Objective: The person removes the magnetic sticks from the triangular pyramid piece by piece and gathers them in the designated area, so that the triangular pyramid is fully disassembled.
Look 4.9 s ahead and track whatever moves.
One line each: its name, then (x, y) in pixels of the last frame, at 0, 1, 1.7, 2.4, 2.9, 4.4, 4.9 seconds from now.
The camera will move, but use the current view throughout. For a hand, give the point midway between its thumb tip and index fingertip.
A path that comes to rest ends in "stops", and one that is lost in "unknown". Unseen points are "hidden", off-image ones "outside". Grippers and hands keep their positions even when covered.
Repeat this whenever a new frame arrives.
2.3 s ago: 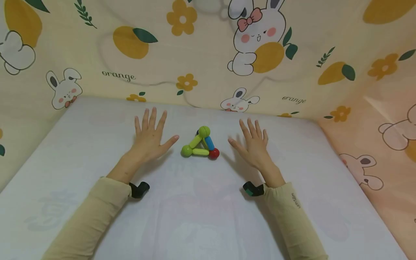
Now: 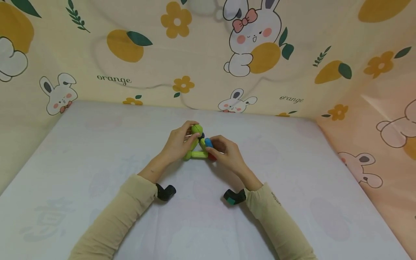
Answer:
green magnetic ball: (197, 129) (178, 129) (171, 139) (170, 146) stops
dark blue magnetic ball: (202, 136) (194, 134) stops
red magnetic ball: (212, 157) (212, 150) (215, 150) stops
blue magnetic stick: (209, 143) (221, 143) (228, 147) (227, 151) (225, 153) (229, 155) (229, 155)
lime green magnetic stick: (193, 144) (182, 142) (181, 149) (181, 153) stops
lime green magnetic stick: hidden (187, 132) (183, 138) (182, 142) (181, 142) (181, 143) (183, 139)
left hand: (204, 130) (185, 128) (177, 138) (176, 144) stops
right hand: (211, 145) (224, 142) (231, 147) (230, 152) (221, 143) (184, 142) (187, 138)

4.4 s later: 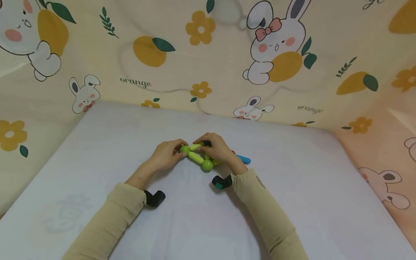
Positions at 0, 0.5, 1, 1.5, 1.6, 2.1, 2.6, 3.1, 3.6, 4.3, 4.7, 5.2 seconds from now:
green magnetic ball: (185, 149) (185, 150) (185, 150) (185, 150) (185, 150) (185, 148) (185, 146) (186, 131) (186, 124) stops
green magnetic ball: (207, 165) (207, 165) (207, 165) (207, 165) (207, 165) (216, 164) (217, 164) (216, 165) (217, 165) (217, 165) (216, 168) (216, 168)
dark blue magnetic ball: (207, 143) (207, 143) (207, 143) (207, 143) (207, 143) (217, 145) stops
red magnetic ball: (233, 152) (233, 152) (233, 152) (233, 152) (233, 152) (240, 157) (241, 157) (241, 157) (241, 157) (241, 157) (241, 157) hidden
blue magnetic stick: (244, 160) (244, 160) (244, 160) (244, 160) (244, 160) (252, 161) stops
lime green magnetic stick: (196, 157) (196, 157) (196, 157) (195, 157) (195, 156) (203, 162) stops
lime green magnetic stick: (196, 147) (198, 143) (199, 143) (199, 143) (199, 143) (204, 148) stops
left hand: (190, 150) (190, 150) (190, 150) (190, 150) (190, 149) (190, 148) (189, 145) (191, 130) (189, 123) (189, 124) (186, 124) (182, 131)
right hand: (199, 146) (202, 142) (201, 149) (201, 158) (201, 158) (210, 164) (210, 164) (210, 164) (210, 164) (210, 164) (212, 162) (219, 158)

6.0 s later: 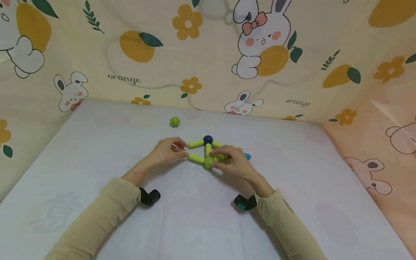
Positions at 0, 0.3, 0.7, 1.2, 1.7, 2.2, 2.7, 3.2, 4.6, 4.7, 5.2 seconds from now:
green magnetic ball: (208, 164) (209, 163) (208, 164) (209, 158) (213, 154) (215, 154) (215, 155) (215, 154) (210, 164) (210, 165) (208, 167)
dark blue magnetic ball: (208, 140) (208, 140) (208, 140) (211, 136) (216, 133) (217, 133) (217, 133) (217, 133) (212, 141) stops
lime green magnetic stick: (196, 158) (197, 158) (196, 158) (196, 158) (194, 157) (194, 157) (179, 143) (171, 136) stops
lime green magnetic stick: (196, 144) (196, 144) (196, 144) (198, 138) (204, 135) (206, 135) (206, 135) (206, 135) (199, 143) stops
lime green magnetic stick: (208, 150) (208, 150) (208, 150) (210, 146) (215, 142) (216, 142) (216, 142) (216, 142) (211, 151) stops
lime green magnetic stick: (218, 145) (218, 145) (218, 145) (220, 142) (225, 140) (226, 140) (226, 140) (226, 140) (222, 146) (222, 147) (220, 150)
left hand: (190, 151) (197, 155) (197, 157) (197, 157) (196, 157) (194, 156) (179, 143) (173, 136) (182, 135) (184, 136) (196, 144)
right hand: (214, 161) (213, 162) (212, 162) (212, 158) (216, 155) (219, 153) (219, 154) (219, 154) (215, 163) stops

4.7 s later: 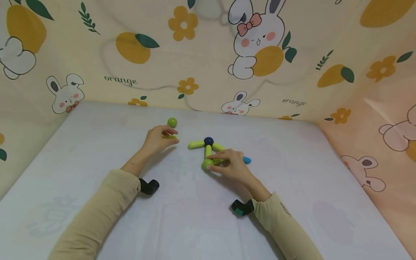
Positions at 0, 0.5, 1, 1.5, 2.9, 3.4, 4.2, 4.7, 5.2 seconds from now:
lime green magnetic stick: (196, 144) (195, 146) (196, 146) (195, 147) (196, 148) (182, 151) (168, 143) stops
left hand: (181, 137) (193, 145) (196, 147) (195, 147) (196, 148) (182, 151) (168, 143) (172, 141) (196, 141)
right hand: (212, 164) (211, 165) (212, 145) (209, 142) (209, 141) (209, 143) (209, 142) (215, 141) (223, 152)

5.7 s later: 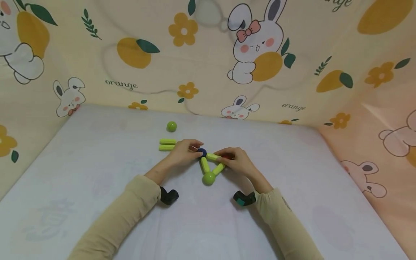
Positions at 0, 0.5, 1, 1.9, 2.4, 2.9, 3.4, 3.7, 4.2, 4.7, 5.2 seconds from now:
green magnetic ball: (209, 178) (209, 179) (212, 179) (213, 176) (213, 176) (223, 178) stops
dark blue magnetic ball: (202, 152) (199, 153) (195, 156) (192, 158) (192, 159) (193, 158) (196, 143) (193, 136) stops
blue magnetic stick: (247, 166) (247, 166) (247, 166) (247, 166) (247, 166) (238, 153) stops
lime green magnetic stick: (205, 165) (204, 166) (204, 168) (202, 168) (202, 168) (209, 174) stops
left hand: (206, 148) (205, 153) (201, 155) (198, 158) (198, 159) (199, 157) (201, 143) (199, 134) (199, 131) (196, 131) (195, 139)
right hand: (220, 156) (216, 156) (216, 154) (207, 170) (207, 169) (216, 175) stops

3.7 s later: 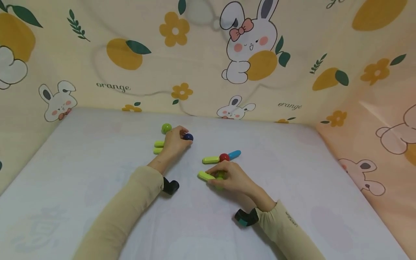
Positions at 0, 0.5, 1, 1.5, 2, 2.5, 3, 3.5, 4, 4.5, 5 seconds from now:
green magnetic ball: (219, 181) (219, 182) (219, 181) (218, 180) (210, 178) (209, 175) (209, 172) stops
blue magnetic stick: (235, 155) (235, 155) (235, 155) (235, 154) (236, 158) (237, 158) (239, 157) (241, 162) stops
lime green magnetic stick: (206, 176) (205, 177) (206, 177) (204, 175) (200, 169) (197, 168) (196, 170) (195, 171) (193, 173) (175, 171) (164, 157)
lime green magnetic stick: (211, 160) (211, 160) (211, 160) (211, 158) (210, 155) (211, 154) (214, 151) stops
left hand: (194, 136) (194, 132) (191, 133) (190, 141) (199, 162) (199, 167) (198, 169) (198, 170) (195, 172) (178, 171) (166, 157)
right hand: (211, 178) (211, 178) (211, 178) (211, 178) (213, 177) (213, 175) (213, 171) stops

